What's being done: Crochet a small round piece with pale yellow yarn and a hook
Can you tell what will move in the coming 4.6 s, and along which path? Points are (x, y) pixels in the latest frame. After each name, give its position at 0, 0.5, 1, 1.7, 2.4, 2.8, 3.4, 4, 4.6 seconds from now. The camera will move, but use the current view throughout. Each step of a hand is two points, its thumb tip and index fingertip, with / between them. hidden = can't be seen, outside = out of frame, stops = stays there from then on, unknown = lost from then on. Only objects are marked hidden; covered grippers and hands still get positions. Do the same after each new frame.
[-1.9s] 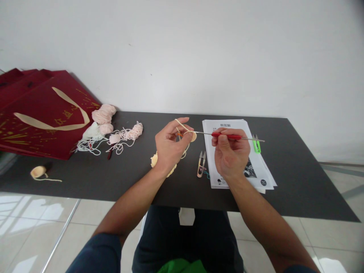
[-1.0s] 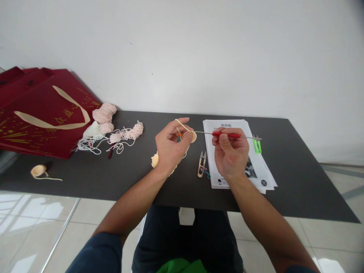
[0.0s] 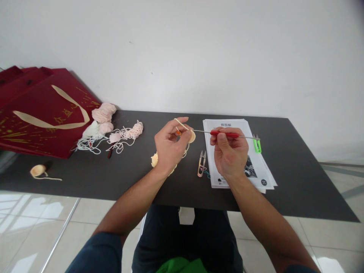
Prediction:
red-handled crochet hook: (225, 134) (225, 137) (217, 132) (217, 133) (221, 133) (224, 136) (217, 148) (214, 139) (225, 141)
left hand: (191, 131)/(188, 120) (191, 132)/(188, 120) (196, 134)/(192, 122) (195, 136)/(187, 112) (195, 135)/(180, 111) (196, 134)/(179, 110) (192, 130)/(177, 114) (192, 129)/(183, 114) (194, 135)/(180, 109)
right hand: (218, 133)/(222, 132) (216, 137)/(222, 135) (215, 130)/(216, 130) (214, 131)/(215, 131) (215, 132)/(219, 133) (217, 135)/(222, 134) (207, 145)/(208, 143) (206, 140)/(209, 134) (215, 139)/(219, 138)

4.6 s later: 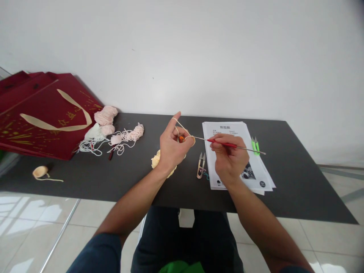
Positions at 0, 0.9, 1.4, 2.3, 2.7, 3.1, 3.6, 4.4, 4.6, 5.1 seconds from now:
red-handled crochet hook: (223, 143) (215, 135) (210, 147) (223, 136) (224, 139) (222, 139) (222, 140) (210, 138) (211, 137) (220, 138)
small round pale yellow crochet piece: (192, 140) (191, 137) (192, 138) (191, 139) (187, 142) (183, 145) (182, 144) (191, 140) stops
left hand: (194, 138)/(181, 112) (194, 134)/(185, 115) (196, 133)/(182, 112) (196, 136)/(186, 114) (192, 141)/(191, 116) (187, 145)/(198, 126) (185, 143)/(197, 130) (197, 136)/(183, 110) (198, 137)/(184, 111) (197, 134)/(185, 114)
right hand: (213, 141)/(217, 141) (212, 133)/(212, 133) (202, 147)/(204, 141) (217, 135)/(221, 134) (216, 139)/(221, 138) (217, 140)/(219, 139) (216, 141)/(219, 139) (207, 136)/(208, 135) (209, 136)/(209, 135) (215, 137)/(219, 136)

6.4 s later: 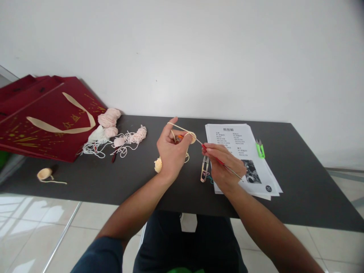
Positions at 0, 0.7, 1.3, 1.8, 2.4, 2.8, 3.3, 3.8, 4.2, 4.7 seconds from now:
red-handled crochet hook: (214, 157) (221, 145) (227, 147) (223, 138) (219, 140) (211, 155) (221, 140) (226, 140) (226, 143) (224, 144)
small round pale yellow crochet piece: (192, 137) (198, 140) (194, 146) (195, 143) (195, 141) (196, 141) (197, 143) (193, 142) (188, 143) (185, 147)
left hand: (193, 133)/(177, 118) (199, 136)/(186, 117) (195, 143)/(187, 116) (199, 140)/(192, 120) (199, 137)/(184, 115) (198, 135)/(185, 117) (201, 139)/(187, 118) (198, 139)/(187, 118) (192, 143)/(193, 121) (190, 148)/(197, 129)
right hand: (205, 154)/(206, 151) (213, 145)/(217, 141) (217, 145)/(222, 145) (218, 138)/(220, 138) (214, 139)/(215, 138) (203, 156)/(204, 149) (217, 138)/(217, 136) (220, 139)/(223, 138) (219, 143)/(223, 141) (218, 146)/(221, 144)

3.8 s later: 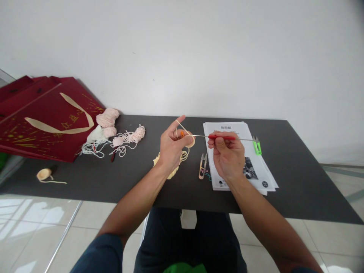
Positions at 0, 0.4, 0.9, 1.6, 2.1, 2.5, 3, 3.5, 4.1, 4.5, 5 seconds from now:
red-handled crochet hook: (222, 137) (223, 140) (221, 142) (217, 136) (213, 139) (212, 137) (210, 129) (213, 133) (213, 133) (210, 133) (215, 132)
small round pale yellow crochet piece: (191, 140) (186, 141) (183, 145) (191, 139) (195, 141) (197, 140) (197, 133) (199, 136) (196, 136) stops
left hand: (195, 137)/(185, 116) (189, 141)/(191, 119) (188, 146)/(195, 128) (198, 139)/(195, 128) (199, 138)/(190, 117) (201, 137)/(195, 122) (200, 130)/(192, 116) (201, 132)/(193, 122) (199, 133)/(189, 120) (199, 134)/(188, 119) (196, 134)/(187, 118)
right hand: (217, 136)/(220, 136) (216, 141)/(220, 138) (215, 143)/(218, 141) (215, 136)/(215, 135) (210, 138)/(211, 135) (203, 138)/(209, 135) (201, 128)/(206, 129) (205, 132)/(210, 132) (206, 131)/(210, 131) (207, 131)/(207, 131) (210, 129)/(212, 130)

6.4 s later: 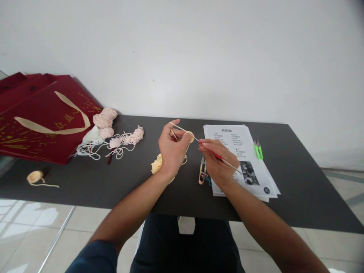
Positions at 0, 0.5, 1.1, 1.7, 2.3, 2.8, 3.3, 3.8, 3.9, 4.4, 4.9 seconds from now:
red-handled crochet hook: (213, 152) (213, 145) (222, 142) (227, 137) (217, 136) (215, 144) (213, 144) (224, 137) (225, 137) (224, 141) (223, 141)
small round pale yellow crochet piece: (191, 136) (193, 136) (191, 142) (192, 142) (194, 140) (194, 140) (193, 139) (194, 141) (193, 140) (187, 142) (183, 144)
left hand: (190, 132)/(179, 121) (195, 132)/(186, 119) (194, 139)/(186, 116) (196, 139)/(192, 119) (197, 136)/(190, 119) (198, 134)/(185, 114) (197, 132)/(185, 115) (199, 137)/(187, 115) (199, 136)/(186, 115) (191, 140)/(191, 118) (188, 144)/(196, 126)
right hand: (200, 150)/(202, 146) (202, 143)/(204, 140) (210, 141)/(216, 140) (217, 137)/(224, 136) (211, 133)/(213, 135) (205, 141)/(207, 136) (204, 143)/(207, 138) (214, 137)/(219, 136) (216, 136)/(220, 136) (214, 139)/(219, 138) (214, 142)/(218, 141)

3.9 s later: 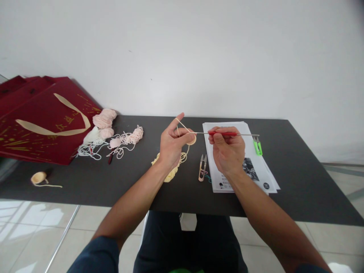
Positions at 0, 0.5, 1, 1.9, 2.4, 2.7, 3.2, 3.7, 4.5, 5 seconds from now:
red-handled crochet hook: (223, 133) (222, 137) (221, 138) (212, 136) (212, 137) (213, 136) (221, 138) (222, 139) (214, 150) (208, 153)
small round pale yellow crochet piece: (192, 138) (185, 140) (182, 142) (193, 139) (193, 140) (192, 140) (192, 140) (191, 140) (188, 136) (188, 134)
left hand: (197, 134)/(184, 113) (189, 138)/(189, 116) (187, 142)/(194, 124) (198, 135)/(189, 116) (197, 137)/(189, 118) (196, 137)/(187, 117) (195, 136)/(186, 118) (193, 135)/(185, 119) (189, 132)/(178, 121) (188, 130)/(178, 121)
right hand: (214, 133)/(218, 133) (212, 136)/(217, 136) (211, 139)/(216, 138) (207, 134)/(208, 133) (207, 135)/(209, 134) (207, 136)/(210, 134) (211, 137)/(217, 137) (211, 138)/(217, 137) (203, 147)/(204, 144) (200, 154)/(198, 148)

